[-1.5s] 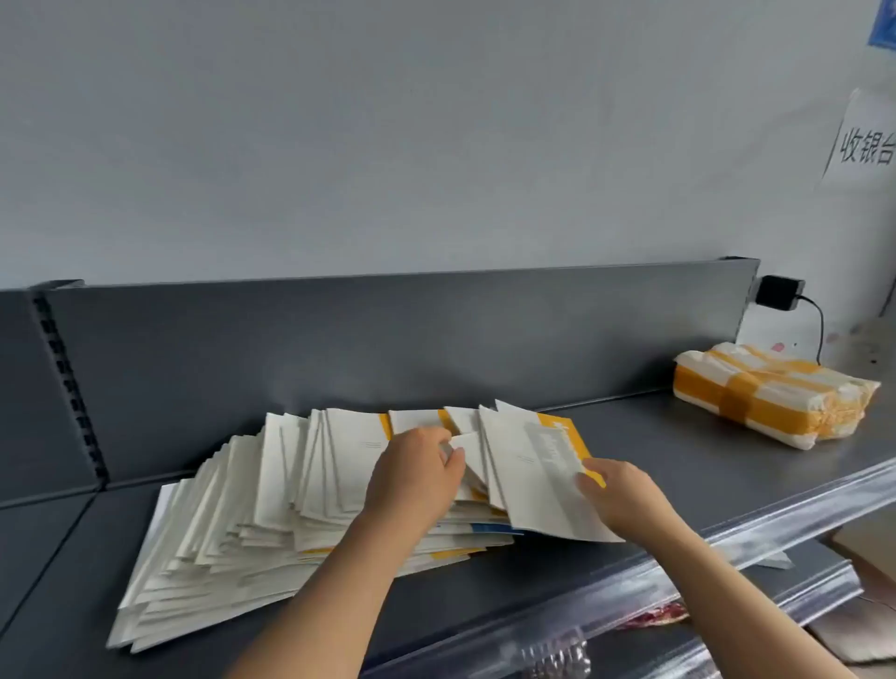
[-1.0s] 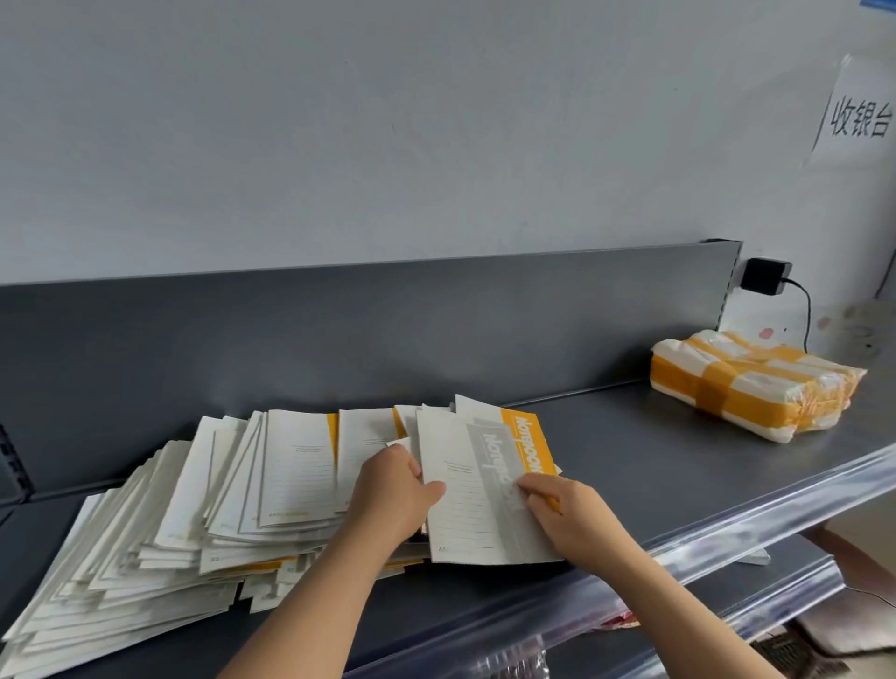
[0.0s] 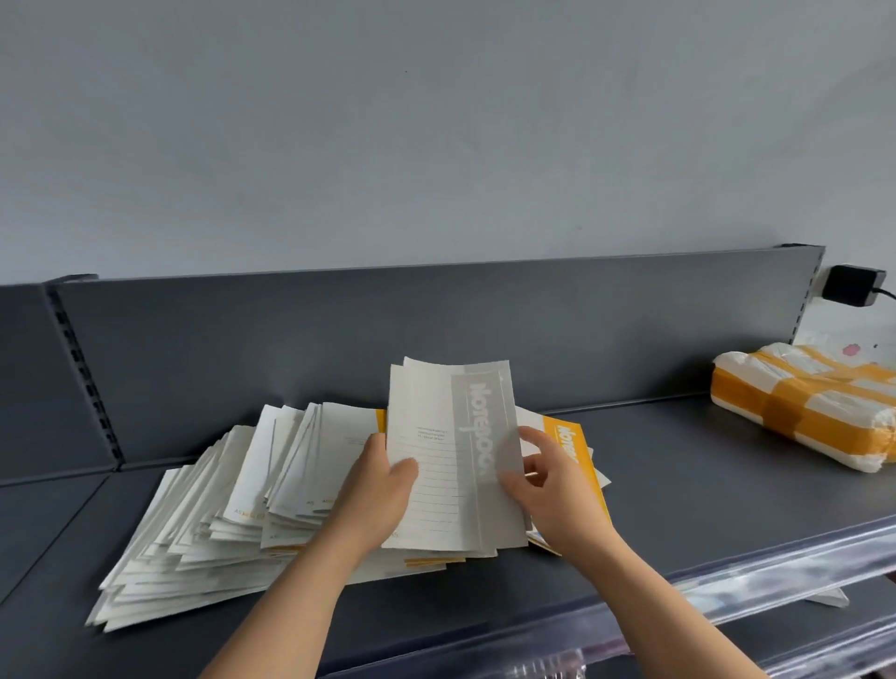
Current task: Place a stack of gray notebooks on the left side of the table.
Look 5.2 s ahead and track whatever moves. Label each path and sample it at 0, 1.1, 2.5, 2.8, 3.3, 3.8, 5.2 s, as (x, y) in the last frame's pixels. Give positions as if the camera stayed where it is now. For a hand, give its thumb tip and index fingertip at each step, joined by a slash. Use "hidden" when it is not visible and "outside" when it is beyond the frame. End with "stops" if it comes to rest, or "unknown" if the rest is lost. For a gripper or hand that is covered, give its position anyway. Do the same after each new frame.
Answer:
gray notebook stack: (452, 455) outside outside outside outside outside outside
left hand: (411, 455)/(413, 440) outside outside outside outside outside outside
right hand: (501, 466)/(507, 429) outside outside outside outside outside outside

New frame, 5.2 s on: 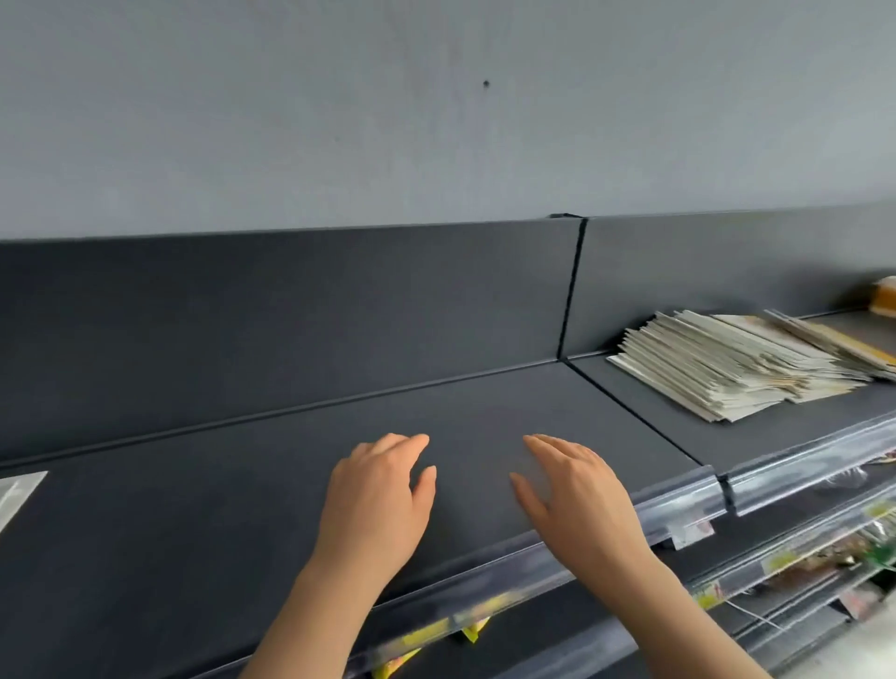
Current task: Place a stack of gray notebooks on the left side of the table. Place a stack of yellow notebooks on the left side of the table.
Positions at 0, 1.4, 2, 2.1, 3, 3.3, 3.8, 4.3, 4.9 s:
yellow notebook: (837, 337) (837, 337) (838, 345) (835, 349) (835, 347) (821, 342) (798, 326) (710, 368) (516, 464)
thin gray notebook bunch: hidden (874, 383) (874, 383) (874, 383) (784, 320) (771, 302) (734, 284) (601, 332) (357, 424)
left hand: (433, 454)/(430, 419) (839, 319)/(822, 307) (822, 330)/(813, 336) (824, 333)/(818, 337) (835, 335)/(811, 333) (824, 333)/(810, 321) (806, 323)/(785, 298) (715, 380)/(681, 351) (503, 504)/(484, 450)
right hand: (515, 480)/(525, 447) outside/(895, 354) (886, 355)/(874, 362) (886, 355)/(870, 355) (875, 344)/(857, 339) (865, 343)/(850, 335) (834, 319)/(818, 306) (734, 354)/(730, 334) (542, 438)/(525, 404)

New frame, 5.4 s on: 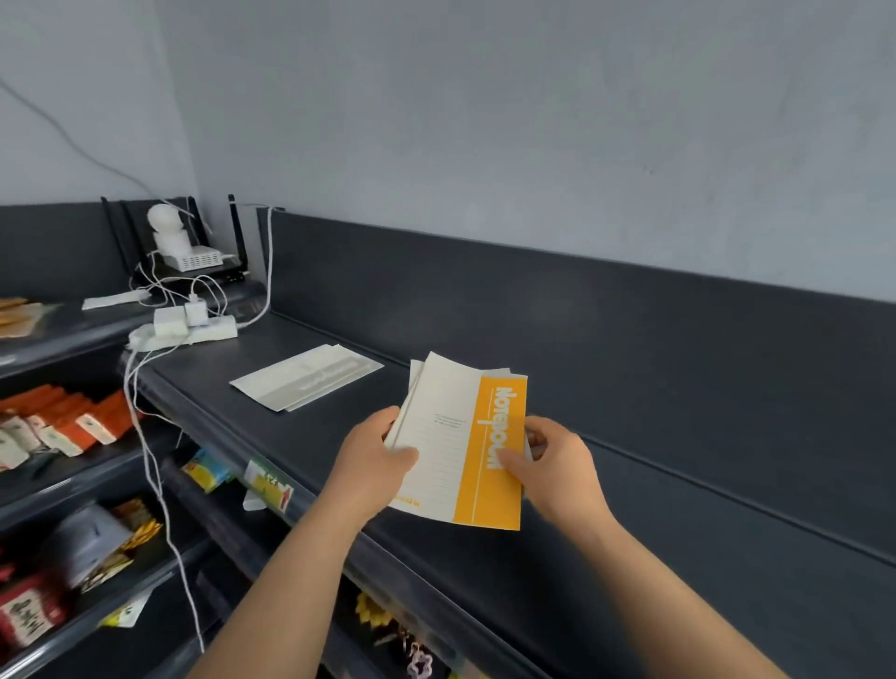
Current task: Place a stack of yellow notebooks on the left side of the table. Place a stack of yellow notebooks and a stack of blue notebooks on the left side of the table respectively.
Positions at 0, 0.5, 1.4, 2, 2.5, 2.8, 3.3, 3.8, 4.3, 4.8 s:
yellow notebook: (462, 444) (360, 398) (317, 390) (348, 362) (422, 438) (420, 445) (402, 427) stops
thin gray notebook bunch: (416, 372) (333, 347) (302, 350) (305, 377) stops
left hand: (409, 447)/(426, 425) (312, 388)/(316, 364) (285, 374)/(281, 363) (299, 342)/(299, 336) (374, 411)/(386, 404) (374, 412)/(382, 402) (442, 438)/(455, 419) outside/(870, 662) outside unknown
right hand: (499, 442)/(509, 419) (382, 395)/(391, 380) (316, 387)/(322, 392) (345, 377)/(360, 374) (421, 436)/(440, 437) (417, 433)/(450, 432) (512, 521)/(542, 505) outside unknown

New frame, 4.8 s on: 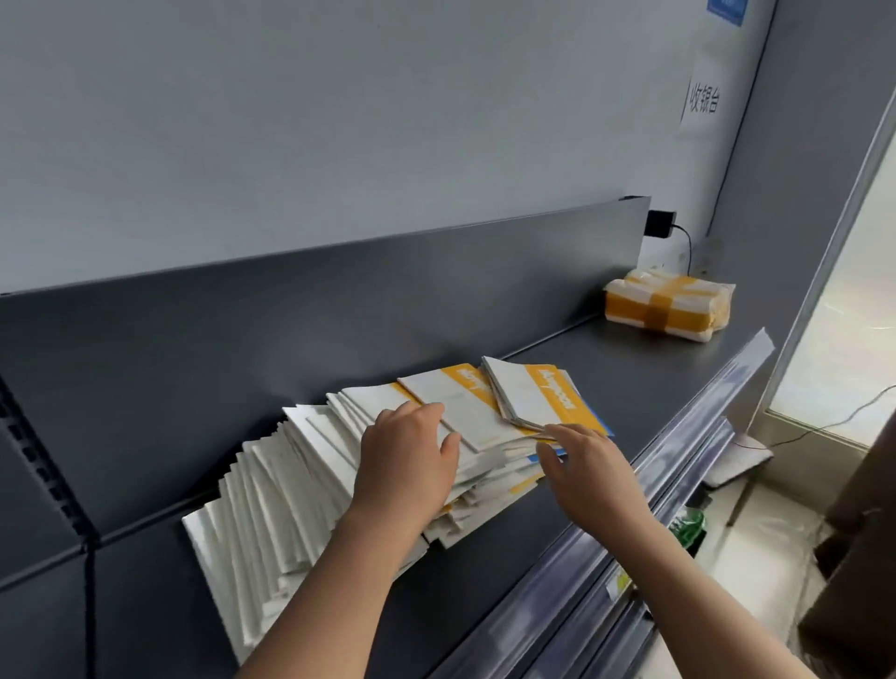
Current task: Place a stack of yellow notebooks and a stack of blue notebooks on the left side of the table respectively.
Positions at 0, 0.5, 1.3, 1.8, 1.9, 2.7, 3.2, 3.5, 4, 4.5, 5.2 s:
yellow notebook stack: (543, 396) (516, 395) (510, 404) (505, 405) (504, 404) (367, 441) outside outside outside outside hidden
blue notebook stack: (599, 423) (599, 423) (599, 373) (591, 430) (590, 431) (495, 506) outside hidden hidden hidden hidden
left hand: (453, 422)/(441, 397) (511, 390)/(500, 403) (493, 398)/(475, 393) (490, 400)/(471, 394) (492, 398)/(473, 388) (350, 471)/(341, 427) unknown
right hand: (540, 445)/(540, 432) (552, 409)/(539, 412) (578, 397)/(556, 392) (578, 399)/(560, 399) (575, 399)/(556, 387) (439, 431)/(432, 393) outside outside outside outside unknown

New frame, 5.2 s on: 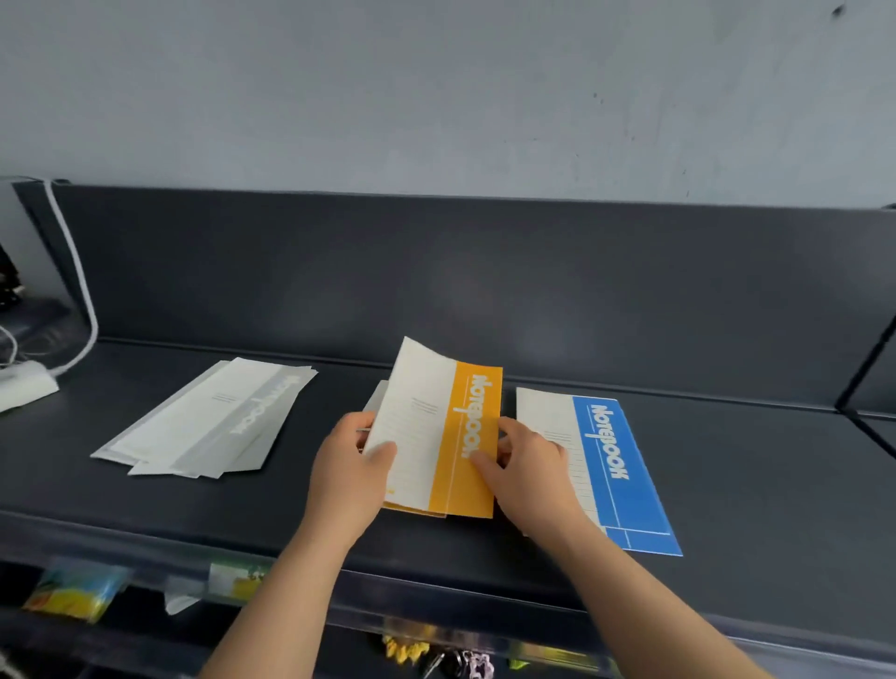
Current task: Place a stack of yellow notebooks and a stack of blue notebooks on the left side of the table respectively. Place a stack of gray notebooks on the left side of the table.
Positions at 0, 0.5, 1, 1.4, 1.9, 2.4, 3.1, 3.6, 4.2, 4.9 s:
yellow notebook stack: (437, 431) (428, 446) (402, 430) stops
left hand: (386, 438)/(386, 415) (377, 443)/(362, 427) (545, 442)/(533, 408) outside/(875, 490) outside outside outside outside outside outside
right hand: (476, 439)/(490, 421) (455, 444)/(471, 437) (623, 475)/(635, 448) outside outside outside outside outside outside outside

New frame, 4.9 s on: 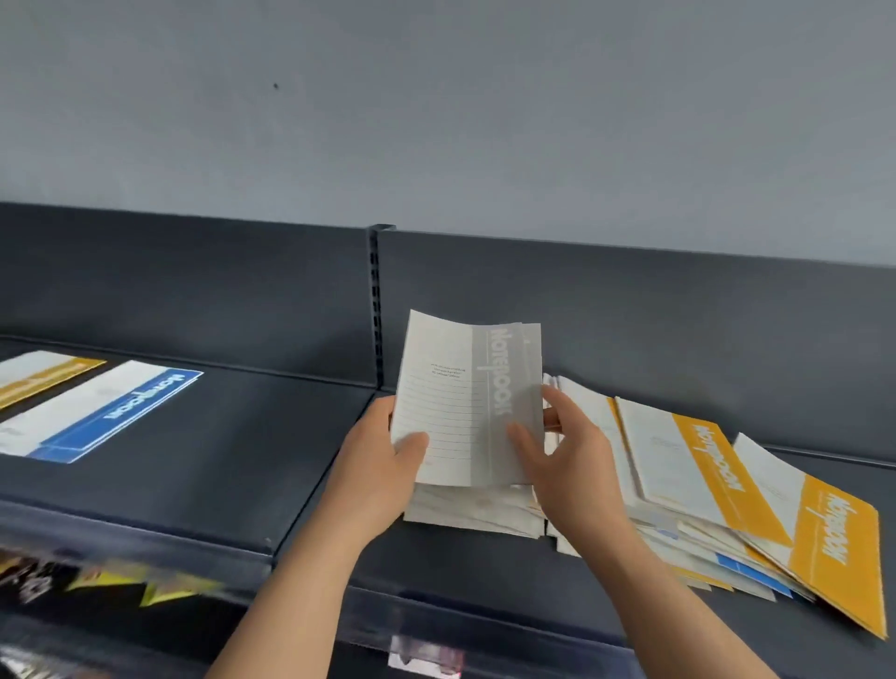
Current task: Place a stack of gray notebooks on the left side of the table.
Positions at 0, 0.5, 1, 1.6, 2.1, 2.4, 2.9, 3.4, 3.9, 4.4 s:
gray notebook stack: (469, 402) (176, 430) (21, 436) outside outside outside outside outside outside hidden
left hand: (419, 426)/(420, 393) (56, 457)/(78, 428) outside outside outside outside outside outside (17, 385)/(55, 365) (231, 455)/(268, 428)
right hand: (515, 419)/(521, 387) (174, 443)/(167, 419) outside outside outside outside outside outside (69, 423)/(119, 400) (270, 521)/(331, 484)

